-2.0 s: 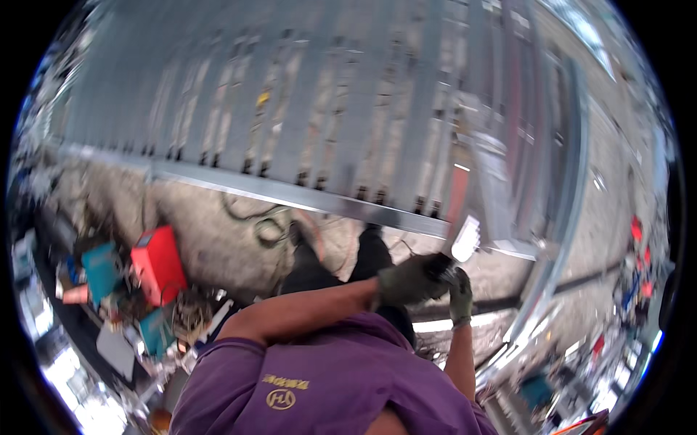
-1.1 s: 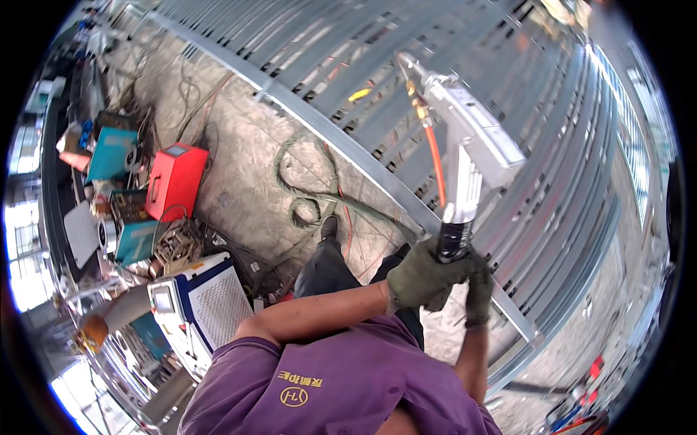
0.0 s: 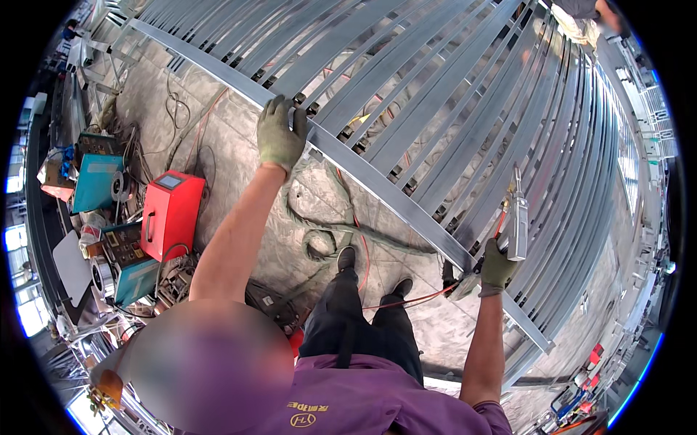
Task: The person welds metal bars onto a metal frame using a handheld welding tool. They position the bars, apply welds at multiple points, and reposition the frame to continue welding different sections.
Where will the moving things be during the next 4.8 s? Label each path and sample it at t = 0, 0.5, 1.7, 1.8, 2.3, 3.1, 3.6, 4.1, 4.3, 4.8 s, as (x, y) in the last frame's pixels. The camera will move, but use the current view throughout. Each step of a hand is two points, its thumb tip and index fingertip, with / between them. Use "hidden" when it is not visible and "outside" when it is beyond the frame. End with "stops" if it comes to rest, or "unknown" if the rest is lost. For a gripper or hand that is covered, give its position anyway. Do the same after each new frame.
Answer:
silver handheld laser welding gun: (516, 225) (516, 252) (478, 87) (495, 80) (465, 126) (386, 125) (379, 126) stops
left hand: (300, 110)/(293, 105) (313, 97)/(299, 86) (305, 100)/(292, 79) (307, 99)/(293, 79) (339, 82)/(333, 93) (354, 99)/(345, 99) stops
right hand: (494, 237)/(505, 230) (488, 256)/(497, 252) (474, 88)/(461, 98) (492, 82)/(477, 96) (461, 144)/(454, 143) (379, 138)/(372, 135) (374, 141)/(365, 134) stops

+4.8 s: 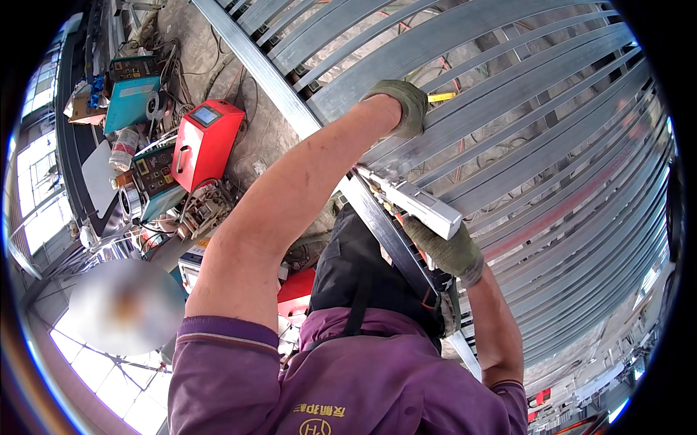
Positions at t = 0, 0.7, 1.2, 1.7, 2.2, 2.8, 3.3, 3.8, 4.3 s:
silver handheld laser welding gun: (421, 207) (421, 208) (421, 210) (423, 212) (425, 214) (426, 217) (430, 220) (432, 222) (433, 225)
left hand: (415, 130)/(403, 114) (417, 129)/(405, 114) (415, 128)/(405, 113) (418, 130)/(405, 113) (419, 129)/(404, 112) (370, 76)/(369, 71) (268, 77)/(280, 89) stops
right hand: (405, 228)/(402, 208) (405, 232)/(404, 213) (407, 233)/(406, 215) (407, 235)/(408, 216) (410, 238)/(410, 220) (412, 241)/(411, 221) (414, 243)/(414, 222) stops

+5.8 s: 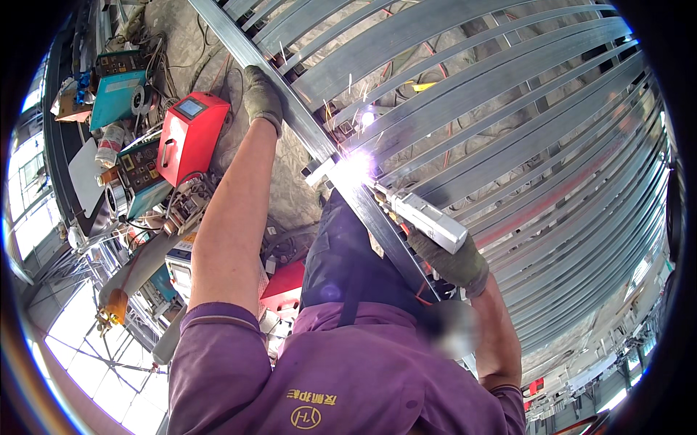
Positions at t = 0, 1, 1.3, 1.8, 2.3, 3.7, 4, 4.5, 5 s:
silver handheld laser welding gun: (428, 220) (441, 233) (437, 207) (423, 200) (435, 194) (417, 196) (414, 201) (411, 204) (408, 205)
right hand: (413, 243)/(412, 218) (424, 257)/(424, 237) (420, 231)/(418, 212) (407, 224)/(404, 200) (419, 220)/(417, 199) (402, 221)/(399, 202) (399, 226)/(397, 209) (396, 233)/(394, 214) (393, 231)/(394, 212)

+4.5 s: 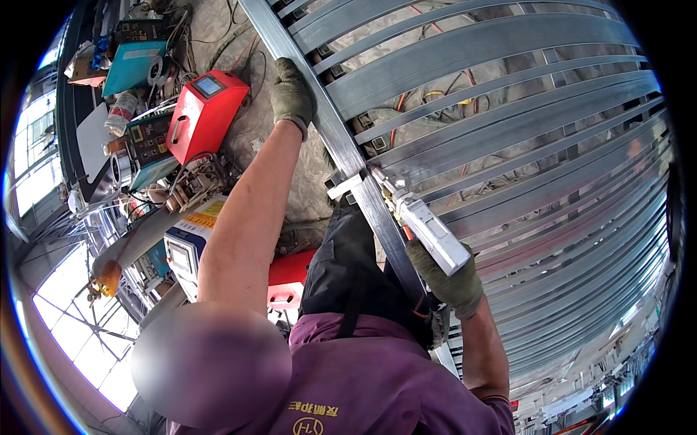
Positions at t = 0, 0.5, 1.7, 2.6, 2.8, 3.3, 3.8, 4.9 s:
silver handheld laser welding gun: (431, 233) (428, 233) (497, 263) (482, 342) (494, 342) (482, 325) (436, 207) outside
left hand: (284, 57)/(293, 65) (279, 58)/(298, 67) (288, 58)/(306, 75) (260, 294)/(260, 289) (261, 291)/(262, 286) (230, 217)/(236, 219) (186, 185)/(187, 179) (169, 6)/(172, 15)
right hand: (411, 259)/(413, 239) (409, 257)/(413, 238) (472, 276)/(473, 264) (456, 324)/(474, 314) (472, 329)/(486, 319) (462, 300)/(479, 295) (407, 199)/(426, 192) outside

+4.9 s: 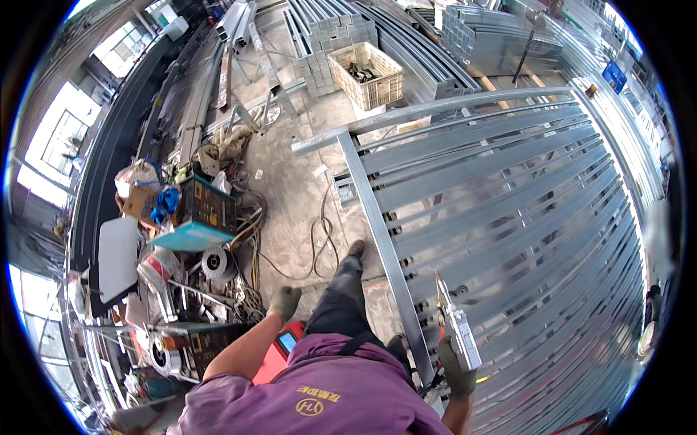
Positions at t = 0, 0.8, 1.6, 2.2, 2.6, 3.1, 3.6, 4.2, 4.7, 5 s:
silver handheld laser welding gun: (462, 335) (431, 209) (414, 166) (397, 170) stops
left hand: (304, 287)/(298, 289) (364, 178)/(358, 178) (376, 132)/(372, 138) (390, 154)/(383, 152) (391, 152)/(384, 150) (391, 153)/(385, 151) (392, 129)/(387, 133) (333, 129)/(326, 139) stops
right hand: (444, 347)/(445, 345) (412, 220)/(412, 222) (404, 172)/(407, 176) (387, 173)/(388, 175) stops

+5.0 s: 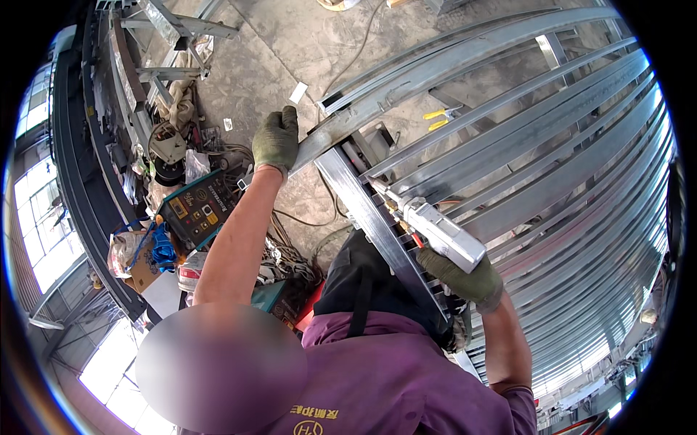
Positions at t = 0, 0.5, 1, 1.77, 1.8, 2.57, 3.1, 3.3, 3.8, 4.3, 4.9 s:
silver handheld laser welding gun: (442, 233) (435, 230) (433, 232) (435, 233) (435, 233) (436, 237) (436, 238) (436, 240) (475, 259) (514, 278) (508, 68)
left hand: (291, 108)/(285, 120) (293, 108)/(288, 121) (294, 107)/(288, 120) (294, 107)/(288, 120) (295, 107)/(288, 120) (294, 107)/(289, 121) (293, 107)/(287, 120) (294, 106)/(288, 121) (288, 103)/(285, 119) (308, 128)/(300, 115) outside
right hand: (422, 261)/(422, 240) (417, 261)/(417, 238) (416, 262)/(415, 242) (417, 261)/(416, 244) (418, 261)/(417, 244) (419, 266)/(419, 246) (419, 268)/(418, 248) (419, 268)/(418, 248) (456, 287)/(455, 273) (487, 298)/(491, 277) (491, 82)/(480, 115)

